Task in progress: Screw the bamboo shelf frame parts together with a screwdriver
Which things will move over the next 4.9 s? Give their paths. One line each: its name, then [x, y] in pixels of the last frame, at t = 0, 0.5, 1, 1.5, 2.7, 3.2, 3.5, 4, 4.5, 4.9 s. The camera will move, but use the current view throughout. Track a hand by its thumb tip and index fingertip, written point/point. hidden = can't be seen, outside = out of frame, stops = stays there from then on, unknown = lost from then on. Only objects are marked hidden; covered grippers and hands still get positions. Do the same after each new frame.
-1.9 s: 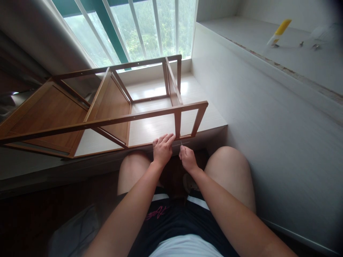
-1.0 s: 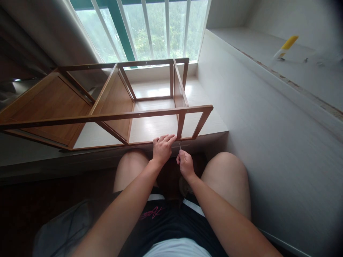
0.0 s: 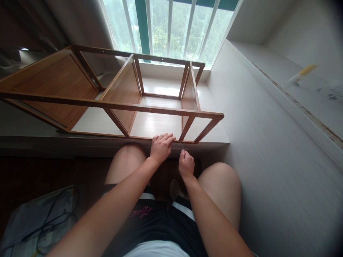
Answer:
right hand: [183, 151]/[179, 156] [184, 151]/[180, 156] [185, 150]/[186, 159] [184, 150]/[181, 161] [184, 150]/[180, 157] [185, 150]/[186, 160] [183, 151]/[184, 160] [184, 149]/[183, 158] [185, 149]/[181, 159] [183, 150]/[180, 159]

